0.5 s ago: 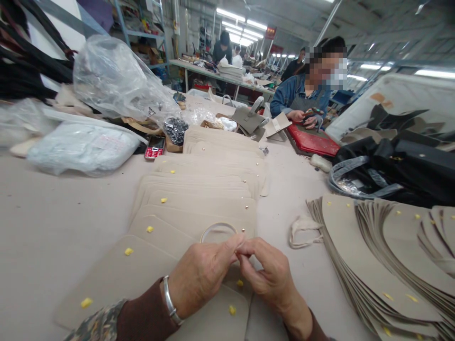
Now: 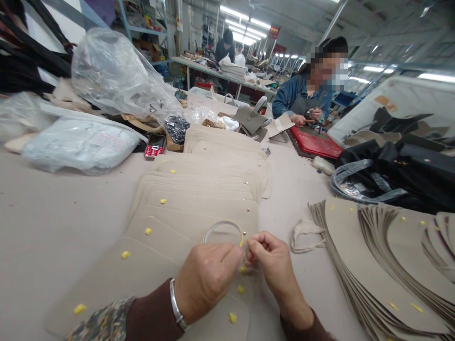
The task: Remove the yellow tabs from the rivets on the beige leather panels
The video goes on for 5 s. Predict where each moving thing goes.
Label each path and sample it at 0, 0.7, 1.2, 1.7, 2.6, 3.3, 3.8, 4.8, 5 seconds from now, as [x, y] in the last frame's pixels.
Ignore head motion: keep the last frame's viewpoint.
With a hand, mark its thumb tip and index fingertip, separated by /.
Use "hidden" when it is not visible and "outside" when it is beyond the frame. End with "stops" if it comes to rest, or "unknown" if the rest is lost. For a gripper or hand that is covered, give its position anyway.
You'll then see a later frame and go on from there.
thin roll of yellow tape: [223, 240] [215, 234] [215, 234] [214, 234] [226, 239] [215, 228] [215, 228] [215, 236] [220, 241]
yellow tape tab: [246, 244] [243, 232] [243, 233] hidden hidden [240, 271] stops
yellow tape tab: hidden hidden hidden hidden hidden [247, 240] [248, 244] [245, 259] [245, 259]
left hand: [236, 255]/[235, 266] [227, 253]/[229, 256] [227, 251]/[229, 254] [229, 248]/[240, 231] [245, 243]/[243, 251] [228, 244]/[227, 249] [228, 244]/[227, 248] [230, 248]/[243, 232] [236, 256]/[244, 233]
right hand: [247, 241]/[248, 249] [245, 233]/[246, 231] [246, 235]/[244, 237] [244, 252]/[243, 255] [256, 245]/[252, 250] [249, 240]/[250, 247] [252, 244]/[252, 247] [255, 246]/[251, 247] [252, 256]/[245, 248]

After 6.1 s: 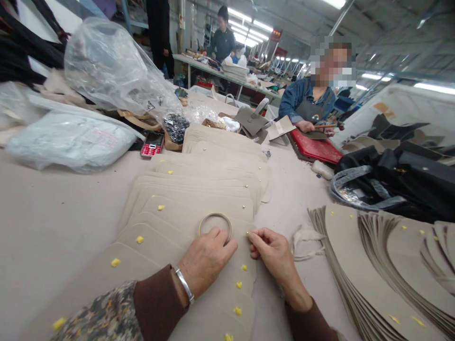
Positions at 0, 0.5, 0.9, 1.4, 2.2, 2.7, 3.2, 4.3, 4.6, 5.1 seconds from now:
thin roll of yellow tape: [215, 230] [213, 230] [213, 229] [214, 227] [216, 231] [218, 234] [205, 219] [203, 223] [207, 222] [217, 238]
yellow tape tab: [248, 233] [248, 231] [245, 230] hidden hidden hidden [239, 264] [239, 264] [239, 264] hidden
left hand: [228, 249]/[227, 253] [225, 248]/[226, 252] [225, 246]/[226, 252] [227, 240]/[232, 241] unknown
right hand: [249, 233]/[249, 239] [252, 231]/[253, 233] [248, 231]/[245, 236] [249, 252]/[248, 253] unknown

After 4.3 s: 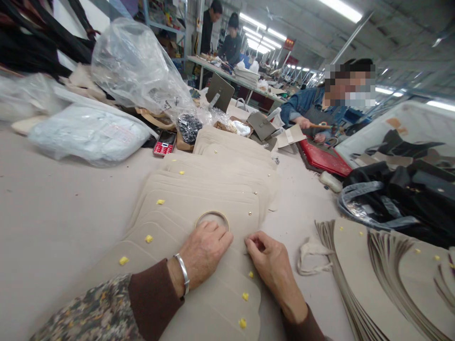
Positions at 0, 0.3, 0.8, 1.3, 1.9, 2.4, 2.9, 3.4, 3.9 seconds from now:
thin roll of yellow tape: [212, 227] [218, 226] [228, 245] [226, 246] [228, 228] [218, 237] [218, 238] [215, 238] [221, 235]
yellow tape tab: [247, 242] hidden hidden hidden [245, 288] stops
yellow tape tab: hidden hidden hidden hidden [263, 233] [252, 246] [249, 246] [249, 250] hidden
left hand: [226, 240]/[226, 248] [228, 243]/[233, 246] [245, 266]/[253, 244] [239, 255]/[239, 265] [243, 245]/[241, 254] [230, 263]/[229, 268] [229, 261]/[229, 266] [226, 257]/[228, 264] [230, 251]/[236, 256]
right hand: [250, 241]/[248, 248] [252, 259]/[250, 268] [254, 263]/[245, 259] [255, 260]/[247, 265] [261, 233]/[259, 238] [252, 242]/[253, 250] [250, 248]/[249, 252] [252, 252]/[249, 258] [249, 262]/[247, 271]

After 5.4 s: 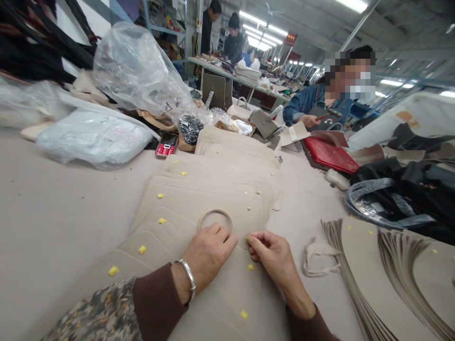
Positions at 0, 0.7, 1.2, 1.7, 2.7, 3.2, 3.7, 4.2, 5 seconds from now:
thin roll of yellow tape: [215, 225] [214, 228] [217, 230] [229, 241] [223, 229] [223, 230] [223, 230] [226, 229] [236, 239]
left hand: [228, 245]/[228, 248] [226, 243]/[227, 247] [229, 246]/[230, 253] [240, 257]/[256, 235] [239, 248]/[237, 254] [235, 250]/[234, 255] [236, 250]/[234, 256] [235, 242]/[243, 242] [253, 247]/[252, 249]
right hand: [249, 236]/[248, 241] [252, 239]/[250, 243] [251, 253]/[249, 264] [257, 250]/[250, 245] [256, 231]/[255, 236] [253, 232]/[253, 228] [253, 232]/[249, 235] [252, 249]/[248, 250] [263, 249]/[253, 253]

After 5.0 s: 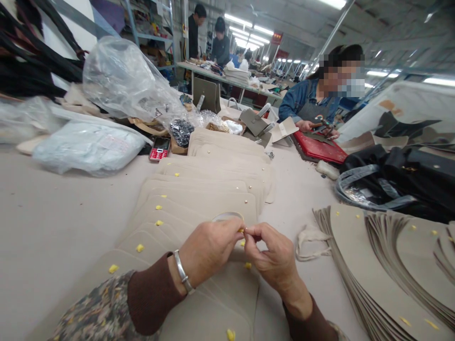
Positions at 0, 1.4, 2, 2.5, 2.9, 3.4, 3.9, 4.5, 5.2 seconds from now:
thin roll of yellow tape: [227, 229] [215, 222] [215, 222] [219, 222] [224, 227] [225, 227] [217, 215] [216, 215] [202, 201]
left hand: [243, 234]/[242, 237] [228, 237]/[227, 242] [228, 237]/[227, 243] [231, 236]/[242, 226] [238, 244]/[246, 226] [237, 235]/[237, 245] [229, 231]/[229, 234] [228, 231]/[228, 235] [212, 212]/[216, 215]
right hand: [252, 236]/[244, 241] [249, 231]/[250, 235] [248, 231]/[246, 236] [255, 236]/[250, 241] [247, 243]/[239, 243] [247, 238]/[244, 243] [251, 218]/[252, 224] [251, 220]/[251, 225] [247, 240]/[245, 248]

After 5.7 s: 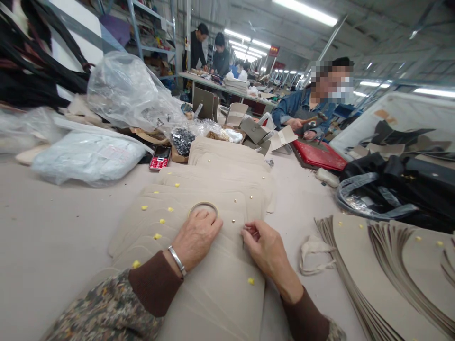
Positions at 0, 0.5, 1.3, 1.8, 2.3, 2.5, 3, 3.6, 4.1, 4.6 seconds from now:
thin roll of yellow tape: [204, 216] [209, 233] [214, 243] [209, 239] [211, 241] [211, 241] [210, 241] [216, 241] [222, 245] [220, 234]
fanned stack of beige leather panels: [188, 244] [176, 257] stops
left hand: [214, 228]/[216, 232] [216, 245]/[225, 239] [230, 254]/[228, 264] [222, 254]/[222, 259] [223, 259]/[224, 265] [223, 259]/[224, 265] [224, 259]/[224, 265] [228, 257]/[233, 257] [238, 261]/[246, 243] [234, 245]/[235, 255]
right hand: [245, 235]/[244, 233] [247, 236]/[243, 234] [241, 256]/[235, 262] [245, 250]/[246, 256] [243, 260]/[243, 270] [244, 258]/[241, 255] [244, 259]/[241, 264] [245, 260]/[242, 266] [246, 257]/[236, 259] [245, 238]/[244, 242]

